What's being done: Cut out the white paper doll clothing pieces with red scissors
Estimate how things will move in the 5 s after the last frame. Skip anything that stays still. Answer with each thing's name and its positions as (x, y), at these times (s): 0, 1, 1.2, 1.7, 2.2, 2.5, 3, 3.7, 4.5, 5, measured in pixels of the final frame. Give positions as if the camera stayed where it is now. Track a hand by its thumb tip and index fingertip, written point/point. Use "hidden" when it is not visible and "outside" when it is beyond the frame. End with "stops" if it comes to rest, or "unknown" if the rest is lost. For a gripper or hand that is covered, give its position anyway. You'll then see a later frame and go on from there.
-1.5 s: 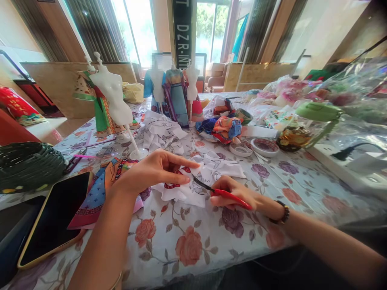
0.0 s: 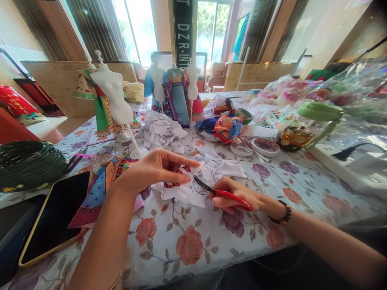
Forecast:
red-handled scissors: (221, 193) (222, 193) (222, 192) (221, 193) (221, 192) (221, 191) (224, 185) (231, 176) stops
white paper with red patterned strips: (179, 186) (179, 186) (179, 186) (179, 186) (179, 186) (180, 186) (189, 183) (192, 178) stops
left hand: (192, 181)/(199, 166) (193, 182)/(200, 167) (193, 181)/(200, 166) (193, 181)/(201, 166) (193, 181)/(202, 165) (193, 180)/(203, 164) (196, 166)/(201, 154) (203, 160)/(200, 146) (206, 161)/(203, 147) (206, 161)/(204, 147)
right hand: (208, 203)/(233, 211) (208, 201)/(234, 210) (207, 202)/(234, 210) (208, 202)/(234, 212) (207, 200)/(235, 212) (207, 199)/(234, 210) (210, 193)/(231, 200) (222, 179)/(246, 183) (220, 176)/(246, 183) (218, 177)/(244, 183)

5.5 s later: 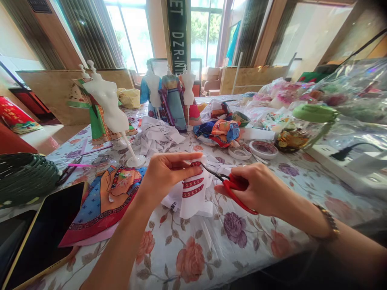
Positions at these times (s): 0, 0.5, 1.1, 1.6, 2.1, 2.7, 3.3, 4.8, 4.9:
red-handled scissors: (229, 182) (228, 182) (233, 187) (234, 189) (235, 190) (237, 191) (236, 193) (240, 196) (240, 196)
white paper with red patterned strips: (193, 188) (192, 189) (187, 189) (185, 194) (184, 196) (186, 197) (187, 199) (194, 199) (194, 199)
left hand: (204, 168)/(201, 155) (204, 169)/(203, 155) (200, 171)/(200, 157) (200, 179)/(203, 165) (201, 181)/(204, 168) (202, 184)/(205, 171) (202, 186)/(207, 174) (209, 187)/(204, 187) (209, 187)/(204, 186)
right hand: (214, 183)/(244, 190) (212, 186)/(244, 192) (216, 196)/(248, 192) (219, 203)/(249, 201) (219, 200)/(253, 206) (222, 201)/(254, 205) (220, 199)/(257, 203) (226, 211)/(251, 208) (225, 210)/(252, 209)

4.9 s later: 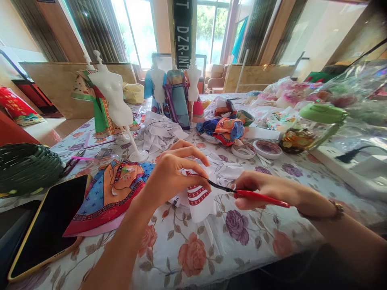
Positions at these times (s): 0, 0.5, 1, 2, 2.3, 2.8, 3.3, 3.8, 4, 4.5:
red-handled scissors: (244, 193) (243, 193) (245, 192) (249, 190) (248, 191) (248, 191) (248, 190) (245, 187) (244, 187) (240, 185)
left hand: (214, 183)/(209, 182) (214, 181)/(207, 181) (215, 179)/(208, 180) (211, 177)/(210, 181) (209, 178)/(211, 183) (209, 179)/(211, 184) (210, 179)/(210, 179) (209, 172)/(209, 171) (209, 171)/(210, 169) (207, 164)/(203, 174)
right hand: (230, 206)/(256, 206) (227, 204)/(255, 206) (230, 204)/(261, 204) (237, 198)/(266, 204) (236, 199)/(268, 202) (236, 198)/(270, 204) (232, 199)/(267, 203) (230, 196)/(253, 199) (229, 199)/(253, 198) (222, 197)/(248, 194)

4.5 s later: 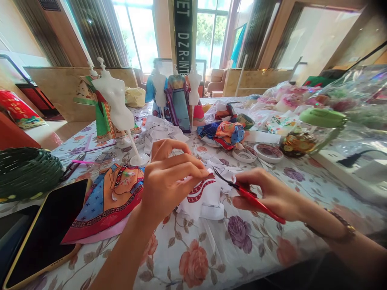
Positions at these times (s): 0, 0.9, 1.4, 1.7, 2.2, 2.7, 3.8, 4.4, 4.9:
red-handled scissors: (243, 190) (239, 186) (238, 186) (239, 187) (239, 189) (241, 192) (244, 196) (246, 194) (287, 189)
left hand: (209, 169)/(206, 179) (201, 165)/(200, 188) (201, 166)/(199, 189) (202, 166)/(200, 189) (201, 165)/(203, 189) (204, 166)/(202, 186) (204, 165)/(207, 182) (206, 168)/(210, 178) (207, 167)/(208, 179)
right hand: (225, 203)/(251, 200) (226, 190)/(249, 191) (226, 193)/(255, 195) (227, 192)/(254, 194) (227, 194)/(258, 196) (226, 204)/(261, 199) (236, 202)/(261, 204) (238, 197)/(270, 208) unknown

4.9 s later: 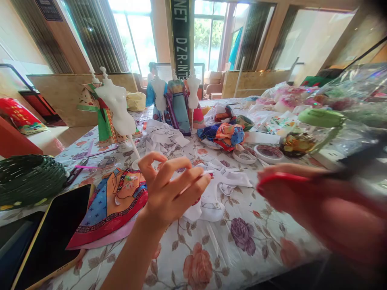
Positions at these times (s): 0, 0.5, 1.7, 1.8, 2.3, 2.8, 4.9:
red-handled scissors: (286, 190) (337, 183) (247, 193) (247, 193) (249, 196) (252, 200) (263, 201)
left hand: (207, 170)/(209, 181) (209, 174)/(208, 186) (196, 181)/(208, 190) (198, 182)/(206, 189) (199, 182)/(204, 191) (202, 185)/(205, 192) unknown

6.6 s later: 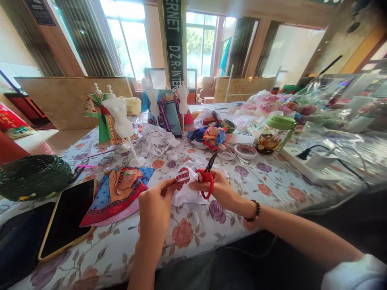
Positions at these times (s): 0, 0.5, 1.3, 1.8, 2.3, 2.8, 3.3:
red-handled scissors: (207, 176) (209, 174) (205, 166) (207, 171) (213, 166) (213, 168) (217, 168)
white paper with red patterned strips: (185, 181) (185, 190) (187, 183) (187, 183) (190, 182) (188, 180) (182, 180)
left hand: (177, 183)/(178, 180) (174, 178)/(186, 175) (188, 183)/(179, 171) (181, 176)/(178, 174) (183, 179)/(182, 173) (191, 180)/(184, 170) (185, 177)/(174, 169)
right hand: (189, 186)/(202, 183) (196, 179)/(203, 184) (192, 175)/(202, 172) (194, 184)/(205, 178) (201, 178)/(208, 174) (202, 178)/(209, 174) (205, 168)/(212, 178)

